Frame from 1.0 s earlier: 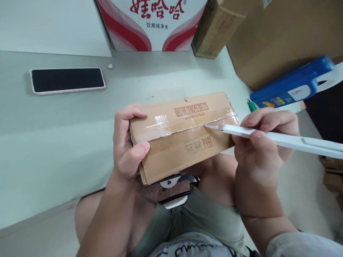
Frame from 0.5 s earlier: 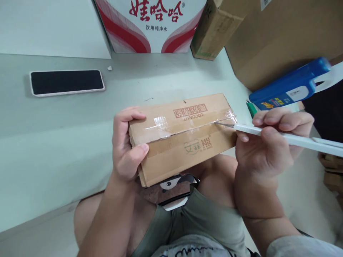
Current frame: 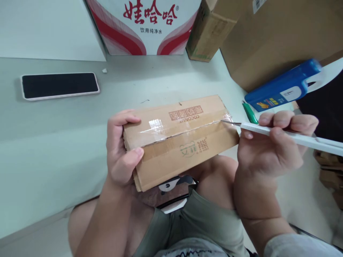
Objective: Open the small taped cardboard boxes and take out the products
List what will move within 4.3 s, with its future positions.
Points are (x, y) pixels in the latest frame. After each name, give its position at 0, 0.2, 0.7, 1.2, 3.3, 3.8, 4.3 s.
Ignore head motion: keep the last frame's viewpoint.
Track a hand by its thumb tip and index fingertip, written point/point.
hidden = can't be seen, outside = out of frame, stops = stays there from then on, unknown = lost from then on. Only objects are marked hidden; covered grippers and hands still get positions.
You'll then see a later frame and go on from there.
cardboard box with red and green print: (181, 141) (181, 141) (179, 139) (180, 133) (174, 161) (198, 148) (212, 150)
white utility knife: (287, 136) (290, 130) (235, 116) hidden hidden (229, 116) (229, 116)
left hand: (147, 152)/(137, 122) (147, 153)/(137, 122) (140, 151)/(130, 118) (113, 147)/(103, 139) unknown
right hand: (266, 133)/(290, 135) (274, 129)/(294, 127) (227, 109)/(231, 110) (215, 110)/(214, 112) (222, 175)/(206, 158) (248, 182)/(216, 150) (253, 189)/(217, 158)

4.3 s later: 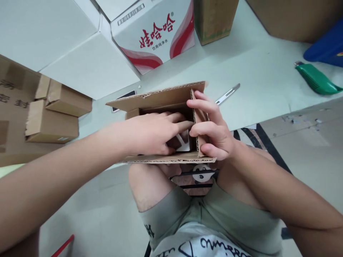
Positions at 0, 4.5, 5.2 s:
cardboard box with red and green print: (163, 125) (180, 92) (190, 90)
right hand: (197, 156)/(185, 135) (209, 40)/(211, 36) (192, 98)/(193, 91)

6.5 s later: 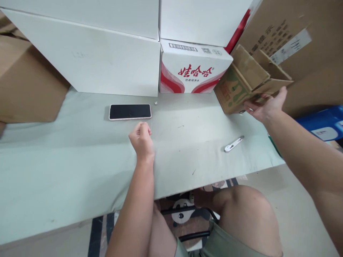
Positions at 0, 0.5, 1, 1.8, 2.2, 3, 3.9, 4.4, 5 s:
cardboard box with red and green print: (249, 82) (237, 82) stops
white utility knife: (234, 144) (234, 144) (234, 144) (234, 144) (234, 144) (228, 137) hidden hidden (249, 191)
narrow plain cardboard box: (29, 82) (29, 82) (29, 82) (47, 82) (68, 102) (187, 145) (204, 149) (210, 154) (216, 166)
left hand: (146, 126)/(146, 136) (143, 127)/(143, 137) (116, 132)/(117, 146) (60, 140)/(64, 162) (3, 170)/(15, 186) (164, 146)/(161, 125) (173, 164)/(173, 136) (178, 170)/(185, 144) (186, 177)/(196, 148)
right hand: (280, 91)/(264, 97) (233, 103)/(231, 106) (201, 100)/(203, 98) (4, 118)/(5, 94) (71, 136)/(44, 114) (219, 146)/(217, 145) unknown

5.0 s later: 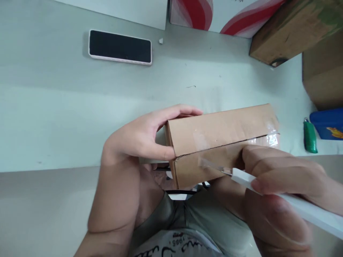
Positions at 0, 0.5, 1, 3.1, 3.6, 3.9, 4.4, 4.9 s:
white utility knife: (273, 193) (278, 185) (277, 184) hidden (251, 107) stops
narrow plain cardboard box: (222, 144) (221, 142) (220, 138) (208, 123) (219, 131) (202, 132) (198, 127) (190, 126)
yellow cream puff snack box: hidden hidden hidden hidden (203, 151) (203, 151) (203, 151) (242, 138)
left hand: (182, 154)/(206, 118) (188, 153)/(204, 114) (188, 152)/(203, 115) (202, 105)/(175, 115) (184, 117)/(191, 133) (162, 100)/(169, 130) (299, 183)/(286, 173) unknown
right hand: (251, 184)/(252, 194) (241, 175)/(242, 181) (240, 174)/(237, 175) (246, 116)/(246, 112) (312, 172)/(255, 149) unknown

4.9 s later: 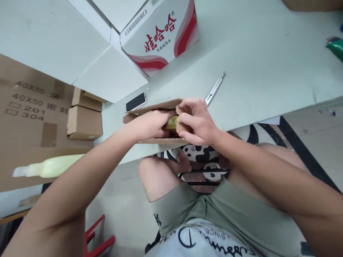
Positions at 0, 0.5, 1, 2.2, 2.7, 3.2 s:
narrow plain cardboard box: (160, 123) (169, 117) (174, 96) stops
yellow cream puff snack box: (152, 119) (142, 97) (109, 117) (83, 100) (124, 21) (227, 38)
right hand: (177, 133)/(175, 125) (180, 123)/(181, 116) (186, 104)/(183, 96) (97, 135)/(101, 104) (131, 13)/(134, 19) (234, 33)/(238, 36)

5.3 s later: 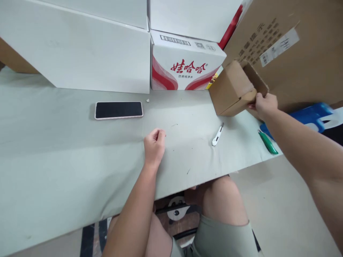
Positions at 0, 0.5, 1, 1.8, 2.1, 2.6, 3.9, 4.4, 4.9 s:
white utility knife: (218, 134) (218, 134) (218, 134) hidden hidden (218, 138) (226, 120) (225, 120) (229, 123)
narrow plain cardboard box: (237, 89) (217, 78) stops
taped plain cardboard box with small label: hidden hidden hidden hidden outside (155, 147) (200, 145) stops
left hand: (163, 132)/(163, 141) (167, 131)/(164, 140) (129, 128)/(133, 139) unknown
right hand: (257, 97)/(255, 97) (229, 88)/(227, 89) (179, 107)/(176, 107) outside (12, 141)/outside (211, 143)/(211, 135) (225, 142)/(232, 135) (225, 142)/(232, 135) (225, 140)/(230, 133)

